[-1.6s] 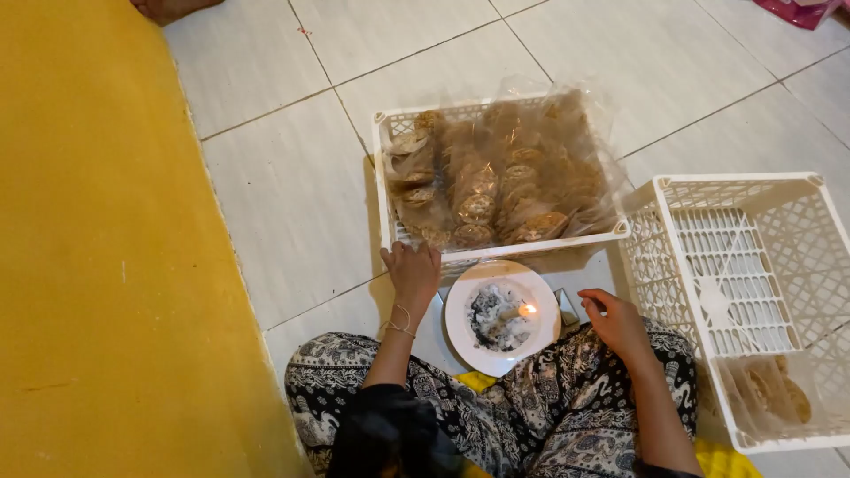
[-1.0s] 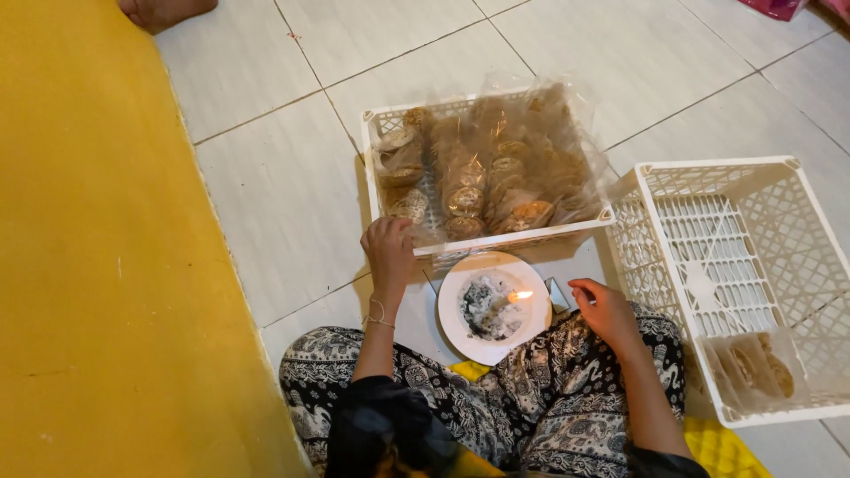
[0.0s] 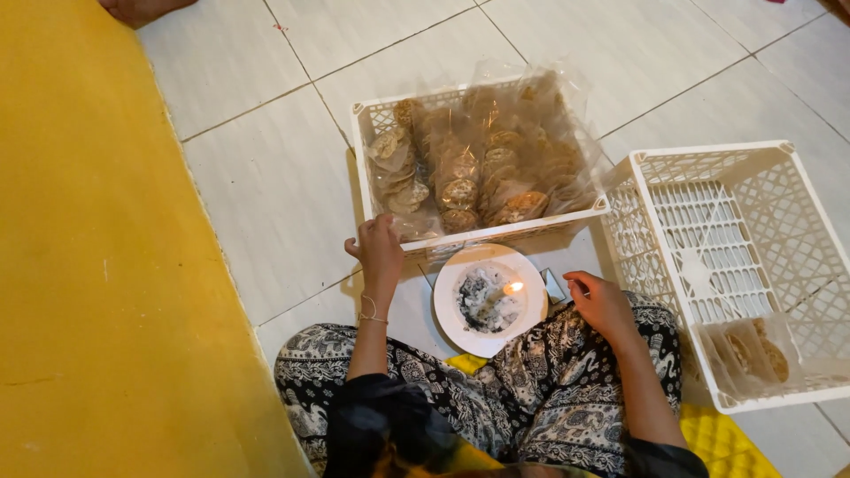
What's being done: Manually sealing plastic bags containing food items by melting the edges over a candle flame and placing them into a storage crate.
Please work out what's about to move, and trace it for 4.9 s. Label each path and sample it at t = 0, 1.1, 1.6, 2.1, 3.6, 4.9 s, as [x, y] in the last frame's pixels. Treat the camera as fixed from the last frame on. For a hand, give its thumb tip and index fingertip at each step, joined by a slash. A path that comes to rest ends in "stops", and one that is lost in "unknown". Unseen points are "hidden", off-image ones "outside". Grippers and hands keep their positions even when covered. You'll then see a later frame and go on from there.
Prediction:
clear plastic bag of round crackers: [389, 147] [389, 147] [403, 179] [508, 347] [534, 431] outside
left hand: [390, 236]/[393, 220] [386, 196]/[393, 185] [390, 173]/[405, 171] [492, 312]/[520, 305] [540, 477]/[521, 393] outside/[507, 450]
right hand: [571, 286]/[561, 279] [568, 281]/[560, 277] [570, 277]/[563, 268] [549, 340]/[570, 284] outside/[524, 405] outside/[490, 443]

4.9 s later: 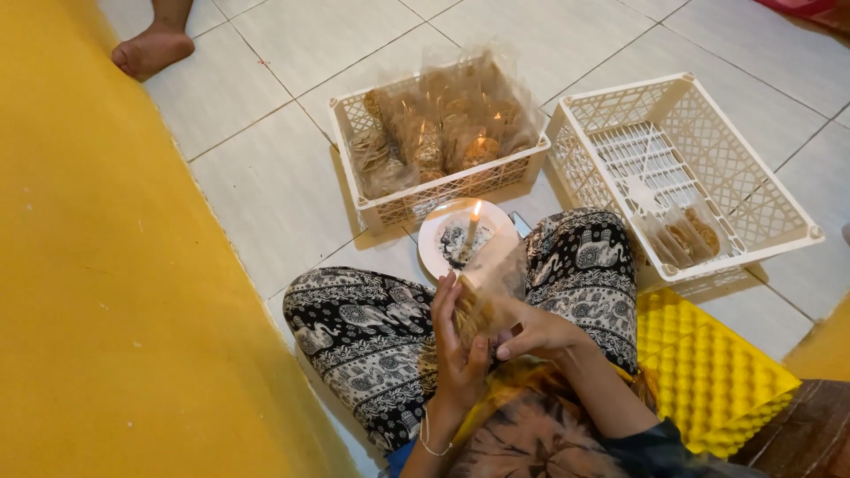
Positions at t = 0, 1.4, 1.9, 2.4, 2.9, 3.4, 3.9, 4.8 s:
clear plastic bag of round crackers: [475, 308] [479, 299] [469, 298] [456, 303] [461, 305] [462, 295] [467, 295] [474, 295]
left hand: [482, 334]/[459, 284] [494, 329]/[458, 288] [481, 323]/[449, 287] [455, 310]/[436, 272] [454, 310]/[461, 282] [460, 313]/[455, 278] [461, 316]/[442, 273] [491, 317]/[432, 283]
right hand: [496, 355]/[453, 300] [486, 339]/[455, 300] [482, 328]/[463, 283] [481, 334]/[453, 299] [469, 345]/[457, 288] [467, 342]/[467, 276] [471, 339]/[459, 281] [471, 310]/[471, 278]

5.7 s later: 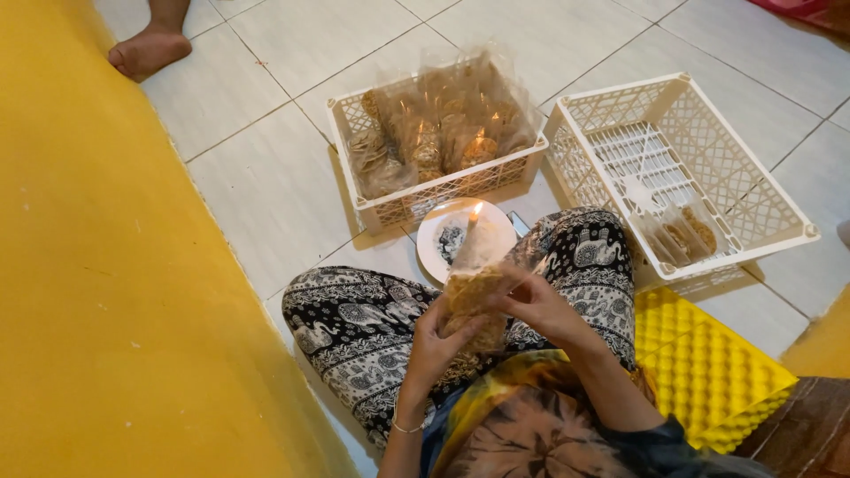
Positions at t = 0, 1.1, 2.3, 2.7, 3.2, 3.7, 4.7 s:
left hand: [488, 323]/[477, 290] [505, 339]/[489, 303] [491, 351]/[478, 301] [497, 348]/[491, 310] [482, 339]/[474, 299] [480, 344]/[477, 312] [477, 334]/[467, 306]
right hand: [484, 309]/[478, 292] [500, 278]/[489, 268] [517, 266]/[497, 264] [525, 260]/[504, 258] [520, 256]/[510, 253] [500, 300]/[493, 239] [508, 273]/[499, 265]

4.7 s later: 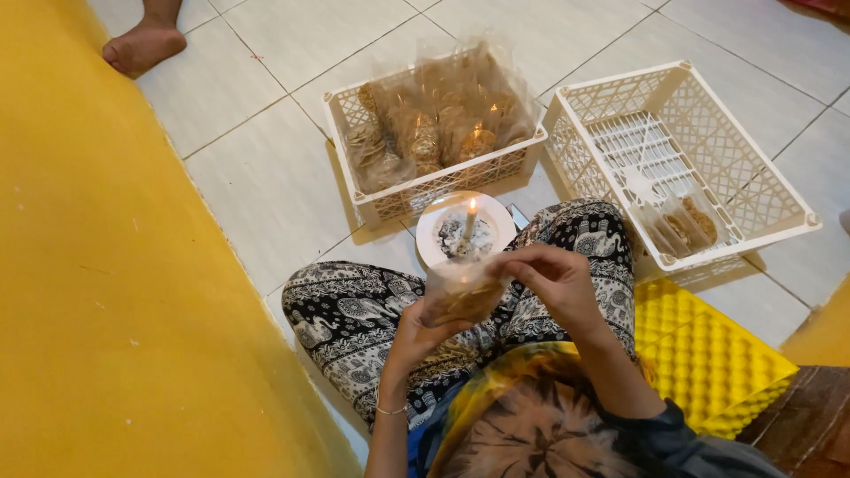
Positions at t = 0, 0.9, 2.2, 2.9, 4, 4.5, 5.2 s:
left hand: [476, 327]/[467, 300] [433, 276]/[418, 251] [426, 282]/[430, 268] [419, 274]/[425, 263] [473, 262]/[459, 267] [469, 266]/[463, 278] [475, 274]/[471, 281]
right hand: [507, 266]/[498, 258] [505, 255]/[505, 228] [500, 263]/[496, 246] [500, 263]/[493, 255] [496, 258]/[490, 253] [494, 257]/[489, 261] [514, 242]/[492, 259]

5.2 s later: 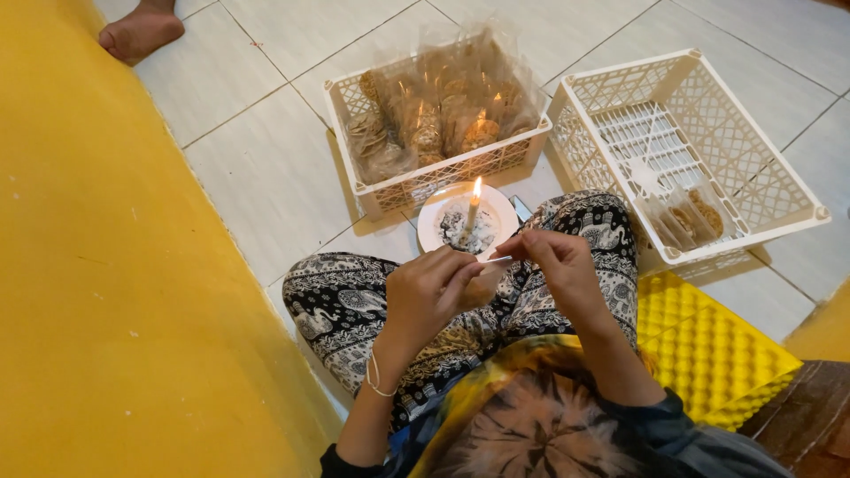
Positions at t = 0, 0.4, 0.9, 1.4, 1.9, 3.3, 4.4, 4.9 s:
clear plastic bag of round crackers: [481, 284] [480, 287] [485, 287] [488, 276] [494, 267] [502, 277] [490, 280] [497, 279]
left hand: [480, 265]/[476, 273] [479, 263]/[481, 271] [476, 259]/[474, 268] [468, 255]/[468, 263] [462, 254]/[460, 268] [491, 253]/[482, 258] [480, 258]/[476, 266] [476, 255]/[472, 266]
right hand: [520, 233]/[498, 250] [496, 270]/[482, 258] [496, 256]/[485, 254] [512, 245]/[501, 244] [532, 240]/[518, 237] [507, 252]/[491, 248] [493, 263]/[476, 249] [520, 244]/[502, 251]

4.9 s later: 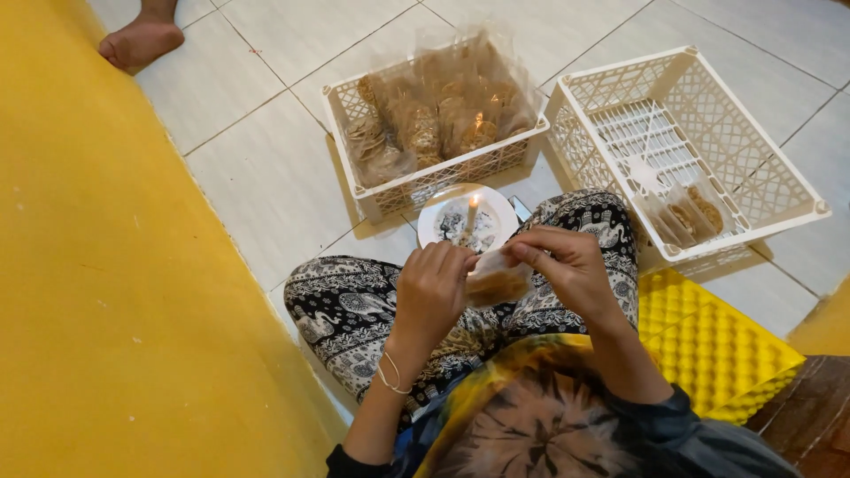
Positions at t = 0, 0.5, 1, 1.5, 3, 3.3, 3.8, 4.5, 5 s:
clear plastic bag of round crackers: [495, 280] [489, 273] [484, 273] [478, 277] [520, 263] [530, 262] [521, 279] [526, 280] [520, 266]
left hand: [475, 256]/[470, 268] [450, 253]/[448, 266] [430, 248]/[429, 266] [418, 244]/[421, 263] [512, 234]/[511, 255] [522, 228]/[525, 253] [515, 249]/[521, 270] [506, 255]/[510, 256] [498, 249]/[503, 258]
right hand: [517, 245]/[500, 252] [527, 239]/[508, 247] [520, 245]/[500, 251] [508, 250]/[491, 256] [551, 235]/[535, 219] [548, 253]/[541, 230] [537, 260]/[534, 262] [536, 256]/[528, 253] [556, 236]/[534, 224]

